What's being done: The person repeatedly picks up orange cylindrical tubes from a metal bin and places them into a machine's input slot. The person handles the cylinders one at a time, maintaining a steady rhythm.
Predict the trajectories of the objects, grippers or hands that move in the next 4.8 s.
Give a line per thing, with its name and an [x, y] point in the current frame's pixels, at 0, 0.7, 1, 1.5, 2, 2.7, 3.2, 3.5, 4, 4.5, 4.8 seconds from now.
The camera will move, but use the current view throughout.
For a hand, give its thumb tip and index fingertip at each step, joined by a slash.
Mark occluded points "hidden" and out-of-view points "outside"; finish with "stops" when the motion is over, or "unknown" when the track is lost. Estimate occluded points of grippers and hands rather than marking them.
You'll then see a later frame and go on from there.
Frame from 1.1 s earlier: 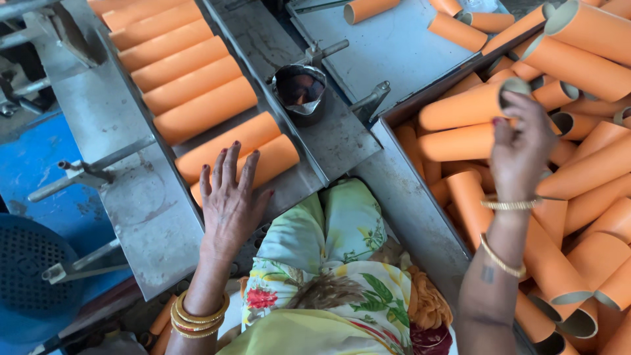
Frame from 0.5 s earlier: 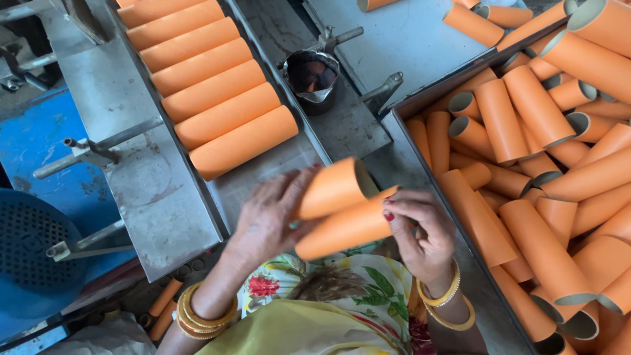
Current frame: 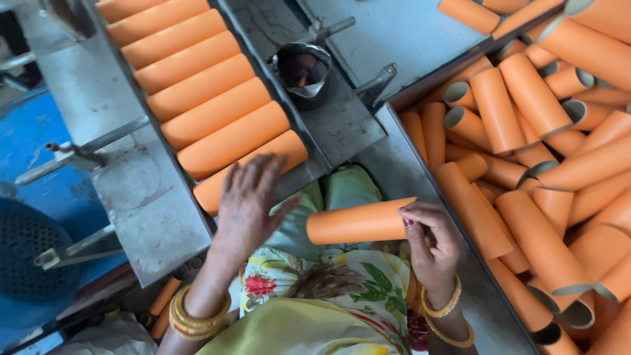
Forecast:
orange cardboard tube: [251, 173] [293, 121] [293, 121] [293, 121] [293, 121] [293, 121] [293, 121] [293, 121] hidden hidden hidden
orange cardboard tube: [360, 222] [274, 152] [282, 157] [263, 106] [263, 106] [263, 106] [263, 106] [263, 106] [263, 106] hidden hidden
orange cardboard tube: [473, 210] [473, 210] [478, 198] [467, 211] [293, 167] [307, 128] stops
orange cardboard tube: [542, 242] [542, 242] [542, 242] [542, 242] [542, 242] [443, 217] [320, 173] [304, 153] [467, 168] stops
orange cardboard tube: [592, 258] [592, 258] [592, 258] [592, 258] [592, 258] [592, 258] [583, 255] [566, 256] [571, 259] [354, 198] [275, 162]
orange cardboard tube: hidden hidden hidden hidden hidden hidden hidden hidden hidden [540, 217] [505, 213]
left hand: [297, 198]/[280, 154] [258, 183]/[246, 137] [264, 187]/[253, 142] [350, 246]/[380, 225] [261, 200]/[258, 150] [334, 249]/[342, 199] [274, 207]/[271, 155] [254, 187]/[241, 153] [335, 233]/[340, 192] [318, 221]/[326, 178] [251, 190]/[245, 154]
right hand: [408, 217]/[408, 213] [478, 222]/[496, 200] [469, 232]/[493, 209] [442, 268]/[475, 231] [543, 269]/[596, 263] [442, 273]/[479, 239] [522, 257]/[565, 248] [530, 271]/[581, 262] [562, 292]/[607, 292] [503, 232]/[545, 213] [504, 234]/[541, 220]

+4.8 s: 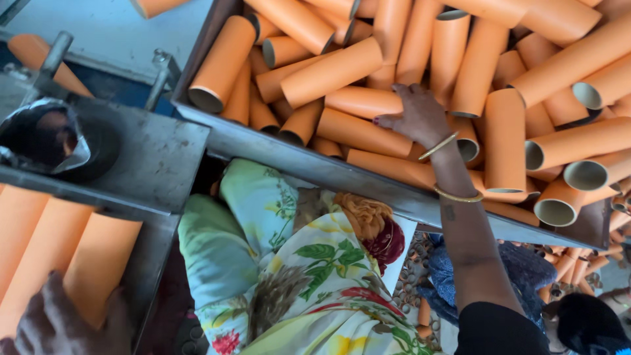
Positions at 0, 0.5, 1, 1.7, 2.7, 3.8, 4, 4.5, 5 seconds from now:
orange cardboard tube: [99, 266] [11, 257] stops
orange cardboard tube: [367, 102] [384, 105] [263, 246] [101, 257] outside stops
orange cardboard tube: [363, 133] [363, 133] [363, 133] [371, 124] [308, 250] [58, 304] outside stops
orange cardboard tube: [330, 72] [330, 72] [330, 72] [330, 72] [330, 72] [307, 66] [274, 192] [127, 258] [97, 267]
left hand: [120, 294]/[68, 281] [175, 276]/[128, 255] [248, 279]/[224, 234] [117, 278]/[65, 263] [237, 274]/[197, 245] [145, 286]/[78, 271] [244, 282]/[182, 247] [151, 288]/[79, 269] [122, 297]/[56, 285]
right hand: [378, 121]/[397, 84] [388, 118]/[413, 84] [319, 229]/[316, 166] [383, 98]/[390, 79] [318, 214]/[289, 229] [317, 106]/[331, 62] [281, 235]/[266, 167] [318, 79]/[329, 35] [319, 60]/[325, 29]

